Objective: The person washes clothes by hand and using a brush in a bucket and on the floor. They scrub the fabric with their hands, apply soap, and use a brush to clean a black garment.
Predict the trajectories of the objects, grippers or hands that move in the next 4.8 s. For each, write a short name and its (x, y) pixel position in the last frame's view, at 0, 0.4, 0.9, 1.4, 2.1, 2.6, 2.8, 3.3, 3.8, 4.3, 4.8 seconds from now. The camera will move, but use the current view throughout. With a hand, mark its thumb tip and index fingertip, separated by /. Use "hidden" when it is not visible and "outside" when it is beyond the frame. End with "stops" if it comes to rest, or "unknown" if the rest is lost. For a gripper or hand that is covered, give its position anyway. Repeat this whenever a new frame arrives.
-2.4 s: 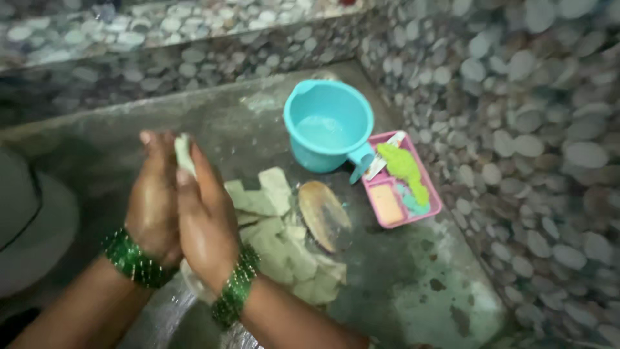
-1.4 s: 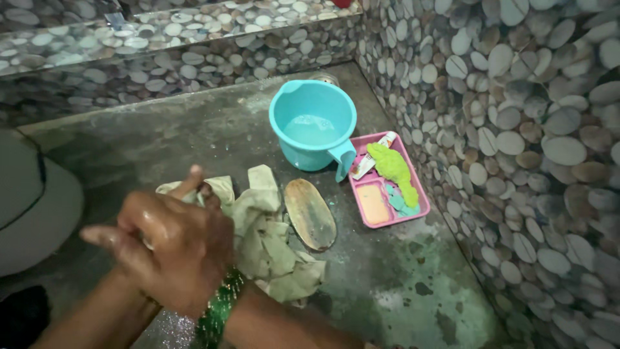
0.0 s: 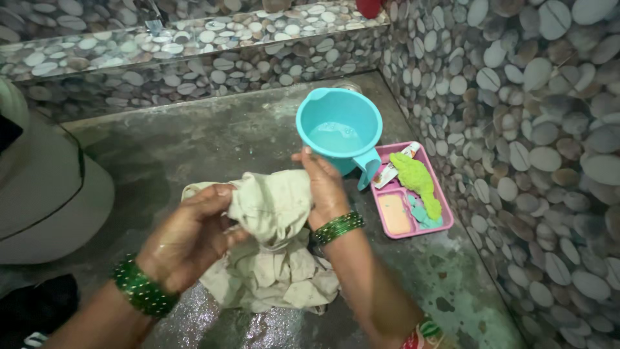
cream shirt: (271, 233) (250, 248) (256, 230) (259, 231) (248, 247) (229, 165) (231, 200) (244, 218) (240, 192) (256, 237) (250, 232)
left hand: (226, 191)/(239, 193) (210, 178)/(243, 182) (244, 172)/(262, 181) (241, 165)/(249, 158) (227, 175)/(207, 165) (225, 162)/(200, 132) (238, 226)/(219, 197) (234, 177)/(232, 177) (238, 202)/(226, 177) (248, 199)/(247, 193) (209, 143)/(235, 155)
right hand: (303, 154)/(298, 155) (221, 164)/(219, 154) (331, 165)/(333, 161) (262, 134)/(253, 124) (242, 188)/(246, 168) (227, 173)/(233, 154) (226, 225)/(236, 212) (233, 187)/(241, 189) (236, 201)/(245, 188) (248, 209)/(253, 206) (223, 154)/(243, 162)

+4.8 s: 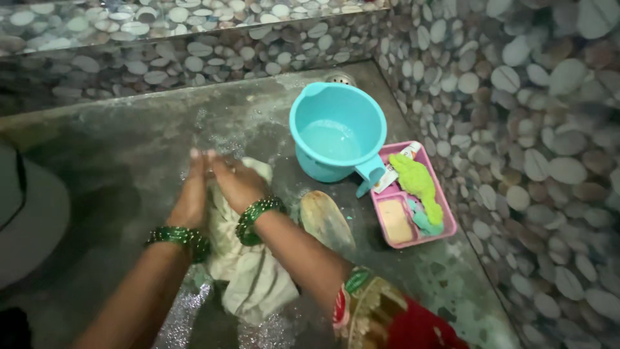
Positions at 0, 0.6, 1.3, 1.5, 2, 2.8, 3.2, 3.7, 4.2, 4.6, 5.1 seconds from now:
cream shirt: (244, 250) (232, 231) (227, 227) (228, 254) (199, 276) outside outside (1, 346) outside outside outside
black shorts: outside outside outside outside outside outside (136, 52) (208, 248) (215, 237) (192, 213) (171, 280)
left hand: (194, 149)/(223, 159) (228, 225)/(232, 229) (226, 230)/(200, 200) (250, 286)/(234, 258) (215, 217)/(211, 213) outside outside outside/(110, 336) (93, 296)/(104, 264) (204, 250)/(196, 211) (57, 310)/(71, 286)
right hand: (210, 159)/(231, 165) (236, 223)/(240, 220) (232, 238)/(240, 219) (241, 287)/(256, 261) (218, 224)/(218, 228) (174, 327)/(172, 301) (191, 150)/(177, 145) (264, 217)/(257, 194) (277, 214)/(271, 207) (209, 166)/(192, 159) (198, 277)/(163, 255)

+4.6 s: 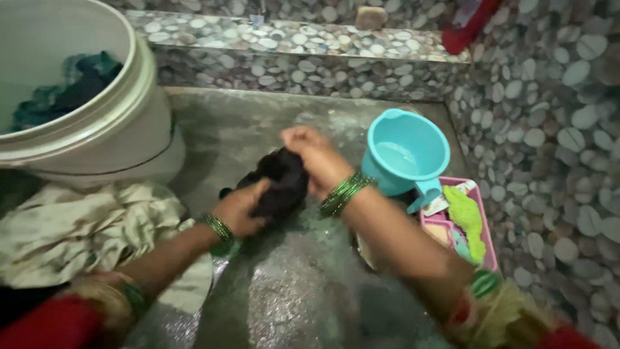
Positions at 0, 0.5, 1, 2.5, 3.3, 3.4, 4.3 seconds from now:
cream shirt: (97, 238) (110, 246) outside (91, 271) stops
black shorts: (273, 186) (249, 230) (264, 219) (254, 230) (253, 189) (258, 182) (281, 229)
left hand: (271, 220)/(274, 187) (152, 233)/(166, 219) outside (231, 216)/(238, 199) (149, 180)/(151, 154) (174, 165)/(173, 139) (275, 250)/(280, 219)
right hand: (297, 153)/(286, 145) (265, 237)/(244, 212) (28, 281)/(14, 191) (256, 229)/(229, 198) (345, 138)/(331, 128) (350, 125)/(340, 127) (315, 227)/(307, 199)

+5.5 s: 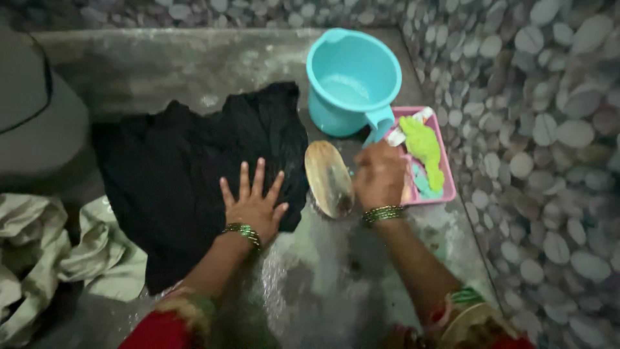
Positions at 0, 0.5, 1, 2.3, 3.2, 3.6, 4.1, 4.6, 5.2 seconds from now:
black shorts: (199, 179) (199, 179) (199, 179) (199, 179) (199, 179) (199, 179) (199, 179) (199, 179) (209, 167)
small blue soap piece: (419, 177) (413, 178) (291, 183) (220, 153) hidden hidden hidden (138, 180) (236, 137)
left hand: (279, 191)/(270, 157) (269, 200)/(260, 166) (247, 153)/(255, 143) (197, 154)/(230, 145) (233, 180)/(219, 149) (164, 173)/(158, 149) (148, 176)/(147, 158) (174, 213)/(134, 190) (202, 167)/(191, 139)
right hand: (366, 169)/(363, 162) (406, 187)/(410, 176) (297, 167)/(289, 155) (243, 133)/(219, 111) (248, 201)/(253, 164) (249, 201)/(253, 164) (247, 200)/(252, 163) (173, 183)/(154, 172) (243, 143)/(240, 127)

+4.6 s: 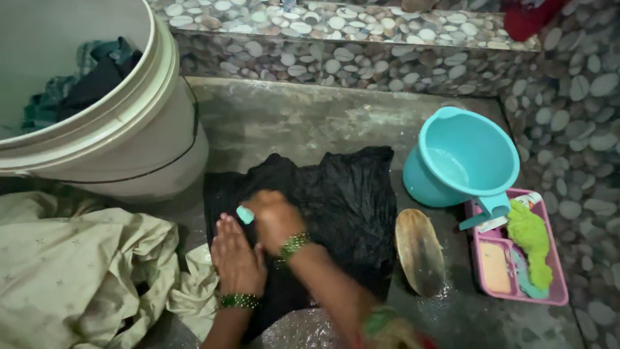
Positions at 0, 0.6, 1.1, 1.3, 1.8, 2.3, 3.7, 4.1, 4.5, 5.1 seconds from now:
black shorts: (300, 228) (310, 216) (322, 228) (305, 225) (309, 231) stops
small blue soap piece: (245, 214) (333, 187) (354, 190) (362, 192) (382, 195) hidden (516, 265) stops
left hand: (255, 244)/(229, 216) (292, 207)/(289, 179) (295, 236)/(288, 236) (278, 203)/(276, 187) (339, 244)/(324, 204) (341, 203)/(345, 200) (313, 241)/(308, 234) (312, 243)/(312, 233) (320, 242)/(322, 216) (275, 238)/(277, 223)
right hand: (265, 218)/(251, 204) (331, 190)/(332, 174) (322, 195)/(309, 169) (358, 173)/(350, 154) (390, 180)/(381, 167) (479, 242)/(479, 238) (333, 237)/(324, 232) (329, 242)/(325, 237) (326, 239)/(324, 243) (343, 245)/(341, 237)

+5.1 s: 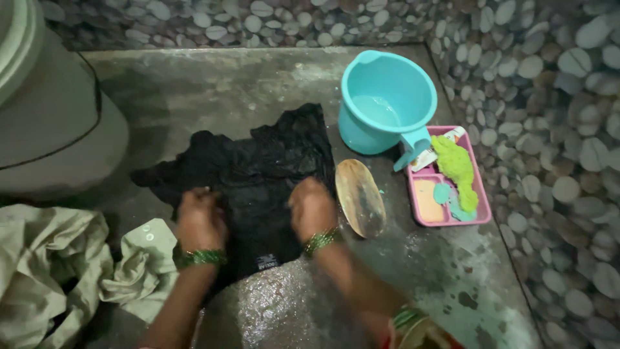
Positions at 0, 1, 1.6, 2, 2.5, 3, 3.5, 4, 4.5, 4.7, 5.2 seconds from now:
oval wooden scrub brush: (359, 198) (359, 198) (316, 202) (283, 206) (277, 187) (254, 177) (274, 155) (212, 153) (258, 149) (260, 149) (247, 188)
left hand: (224, 211)/(224, 195) (298, 278)/(282, 229) (298, 295)/(306, 257) (301, 285)/(314, 260) (284, 277)/(307, 251) (281, 294)/(288, 265) (281, 288)/(296, 248) (237, 212)/(213, 171) (231, 222)/(201, 167) (231, 224)/(204, 171) (244, 209)/(225, 177)
right hand: (293, 206)/(291, 199) (287, 199)/(282, 178) (314, 205)/(318, 167) (287, 226)/(283, 175) (284, 212)/(261, 173) (253, 218)/(238, 175) (254, 183)/(262, 145) (216, 181)/(206, 140) (239, 178)/(232, 142) (247, 173)/(251, 135) (236, 203)/(253, 171)

